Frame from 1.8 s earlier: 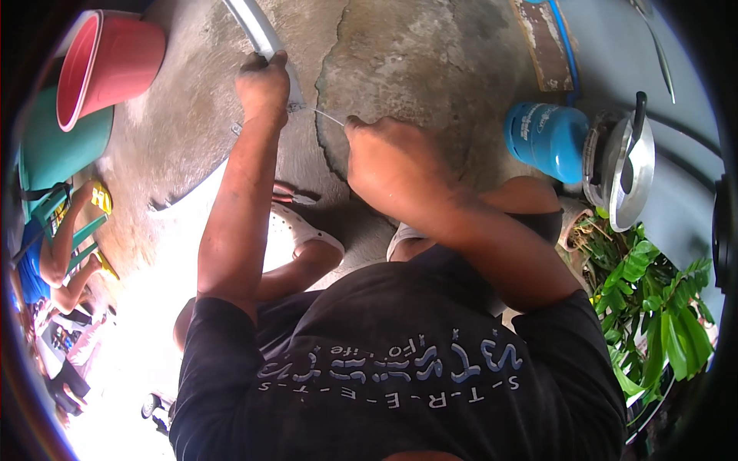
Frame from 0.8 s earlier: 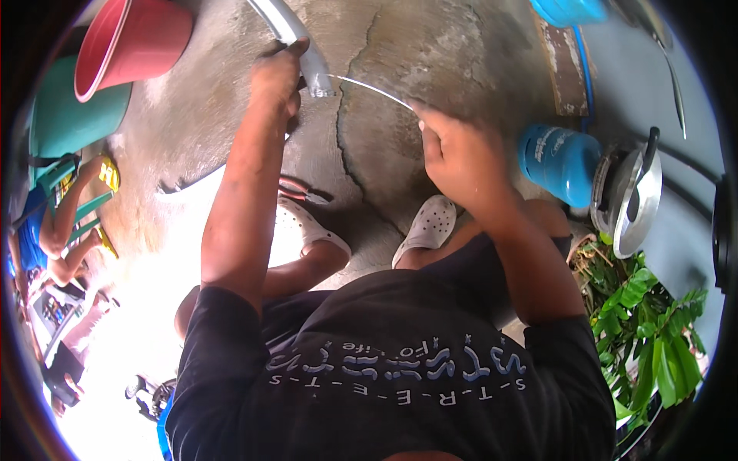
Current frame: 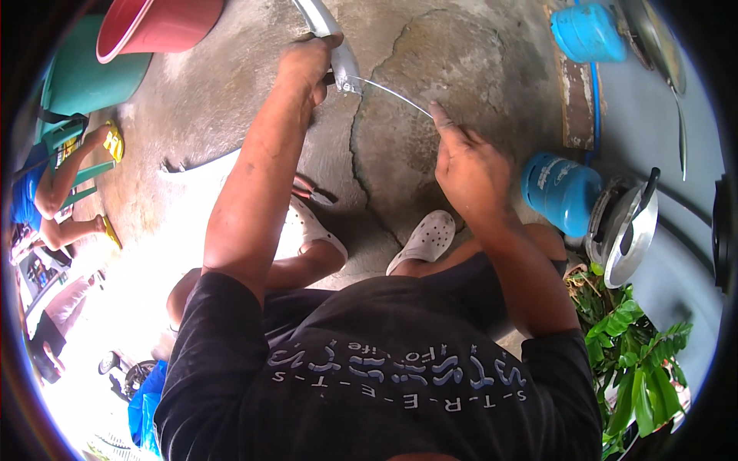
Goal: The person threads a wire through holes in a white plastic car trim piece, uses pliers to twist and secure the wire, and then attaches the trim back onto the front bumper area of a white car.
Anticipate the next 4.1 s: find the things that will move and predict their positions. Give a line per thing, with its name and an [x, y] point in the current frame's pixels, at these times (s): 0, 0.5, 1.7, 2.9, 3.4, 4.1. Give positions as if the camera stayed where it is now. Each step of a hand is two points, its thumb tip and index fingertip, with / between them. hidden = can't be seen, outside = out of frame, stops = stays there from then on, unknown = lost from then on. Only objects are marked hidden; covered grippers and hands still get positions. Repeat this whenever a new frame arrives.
white plastic car trim piece: [318, 18] [319, 22] [303, 11] [287, 21] [291, 61] [313, 94]
thin metal wire: [404, 99] [398, 107] [393, 72] [467, 85] [516, 81] [516, 70]
left hand: [336, 36]/[332, 42] [340, 44]/[334, 50] [338, 28]/[331, 41] [291, 58]/[279, 61] [251, 160]/[242, 146] [268, 168]/[259, 135]
right hand: [443, 144]/[436, 108] [446, 144]/[428, 107] [462, 105]/[430, 70] [466, 89]/[463, 87] [498, 46]/[504, 55] [502, 56]/[509, 58]

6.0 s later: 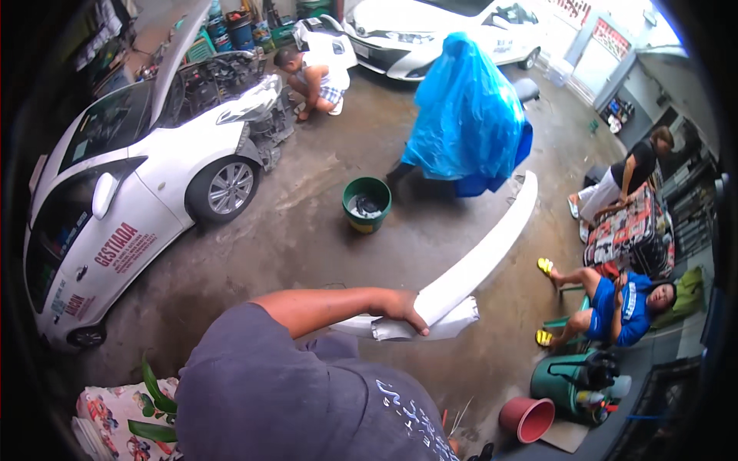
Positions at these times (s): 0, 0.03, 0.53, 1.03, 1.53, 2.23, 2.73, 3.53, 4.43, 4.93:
white plastic car trim piece: [482, 260] [468, 247] [285, 169] [224, 228] [234, 259] [231, 208] [239, 187] [253, 154] stops
white plastic car trim piece: [355, 326] [344, 318] [222, 269] [213, 284] [239, 291] [243, 229] hidden hidden hidden hidden
red-handled pliers: hidden hidden [426, 316] [368, 187] [294, 117] [244, 84] [243, 97] stops
thin metal wire: [461, 417] [460, 411] [436, 297] [375, 182] [304, 116] [243, 86] [246, 100] [238, 100] [224, 112] [220, 115]
left hand: [425, 336]/[425, 324] [414, 327]/[415, 314] [266, 242]/[278, 237] [224, 253]/[230, 265] [237, 265]/[243, 286] [240, 205]/[246, 226] [264, 146]/[273, 167] [273, 133]/[283, 152] [274, 130]/[284, 148] [280, 127]/[290, 145]
right hand: [441, 435]/[443, 441] [441, 429]/[444, 436] [435, 324]/[445, 332] [377, 197]/[389, 201] [308, 128]/[314, 131] [256, 91]/[260, 91] [257, 102]/[255, 103] [250, 94]/[250, 97] [234, 105]/[231, 110] [229, 108]/[227, 112]

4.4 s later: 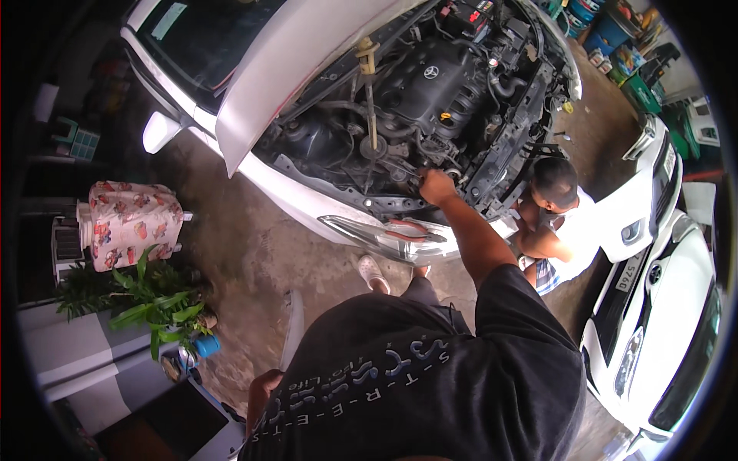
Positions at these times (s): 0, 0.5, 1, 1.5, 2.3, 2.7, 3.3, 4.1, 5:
white plastic car trim piece: [293, 328] [291, 332] [293, 318] [296, 304] [299, 308] [299, 306] [278, 309] [260, 323] [465, 155]
white plastic car trim piece: hidden hidden hidden hidden hidden hidden hidden [90, 333] [384, 253]
thin metal wire: [404, 167] [399, 158] [481, 178] [480, 170] [474, 173] [472, 173] [466, 176] [467, 216] [513, 255]
left hand: [296, 379]/[296, 376] [298, 387]/[299, 385] [298, 368]/[298, 369] [295, 360]/[294, 360] [285, 364]/[285, 364] [281, 368]/[281, 369] [266, 367]/[268, 364] [178, 400]/[177, 372] [444, 213]/[430, 202]
right hand: [423, 181]/[418, 175] [419, 168]/[415, 162] [476, 200]/[480, 198] [471, 185]/[474, 187] [454, 181]/[456, 188] [454, 183]/[457, 190] [460, 192]/[462, 193] [468, 238]/[462, 239] [517, 268]/[512, 268]

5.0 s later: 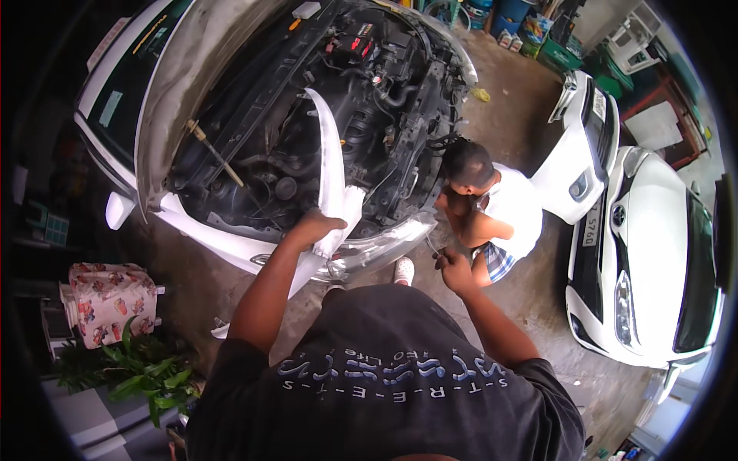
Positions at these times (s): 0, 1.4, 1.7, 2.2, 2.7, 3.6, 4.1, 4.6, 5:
white plastic car trim piece: [332, 167] [379, 156] stops
white plastic car trim piece: [302, 273] [345, 233] [343, 229] [335, 230] [314, 233] stops
red-handled pliers: [352, 247] [352, 247] [352, 247] [352, 247] [352, 247] [339, 249] [333, 251] [344, 257] [414, 268]
thin metal wire: [432, 245] [435, 256] [429, 255] [425, 249] [387, 244] [320, 283] hidden hidden hidden
left hand: [344, 224]/[335, 219] [377, 211]/[367, 193] [380, 209]/[363, 191] [371, 204]/[347, 182] [379, 255]/[387, 233] [313, 287]/[318, 280] [248, 307]/[253, 300] [262, 270]/[268, 262] [283, 251]/[291, 244]
right hand: [440, 256]/[437, 258] [439, 275]/[437, 276] [436, 273]/[434, 275] [431, 262]/[430, 263] [391, 250]/[392, 247] [332, 278]/[329, 279] [350, 259]/[346, 247] [363, 264]/[364, 255] [414, 259]/[413, 254]

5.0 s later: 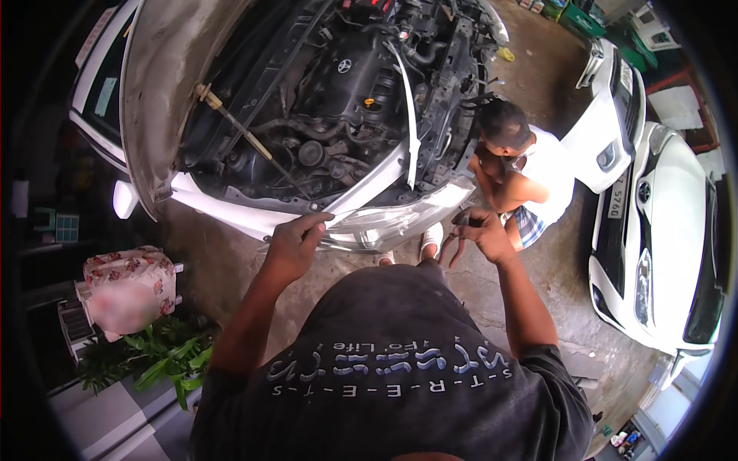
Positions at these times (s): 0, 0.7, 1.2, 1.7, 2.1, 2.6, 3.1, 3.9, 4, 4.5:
red-handled pliers: [458, 240] [454, 220] [463, 224] [450, 253] [437, 256] [437, 256] [447, 246] [478, 230] [478, 230] [484, 224]
left hand: [318, 229]/[327, 220] [365, 218]/[375, 209] [269, 208]/[279, 205] [263, 182]/[269, 178] [261, 181]/[263, 179] [262, 181]/[261, 175] [294, 344]/[323, 328] [567, 289]/[508, 306] [560, 283]/[500, 302] [578, 254]/[500, 276]
right hand: [458, 231]/[456, 225] [455, 238]/[450, 230] [465, 238]/[462, 235] [457, 266]/[451, 259] [447, 270]/[442, 266] [450, 272]/[447, 269] [456, 262]/[454, 261] [483, 242]/[479, 241] stops

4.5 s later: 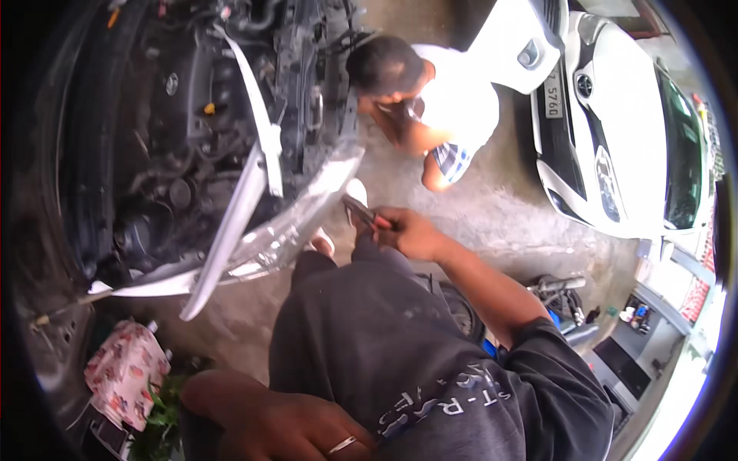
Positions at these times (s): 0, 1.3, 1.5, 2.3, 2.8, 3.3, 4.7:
white plastic car trim piece: [256, 101] [256, 101] [255, 106] [250, 107] [250, 106] [240, 113] [240, 135]
white plastic car trim piece: [231, 230] [231, 230] [239, 224] [240, 231] [240, 229] [225, 237] [225, 277]
red-handled pliers: [369, 216] [300, 186] [288, 186] [287, 187] [285, 186] [261, 193] [264, 212]
left hand: outside [239, 179]/[246, 175] [250, 180]/[256, 178] [255, 158]/[264, 164] [251, 141]/[269, 154] [246, 156]/[256, 161] [246, 198]/[239, 165]
right hand: [379, 235]/[379, 232] [285, 204]/[299, 192] [271, 198]/[290, 189] [265, 197]/[277, 191] [263, 198]/[275, 191] [243, 203]/[256, 203] [241, 232]/[261, 217]

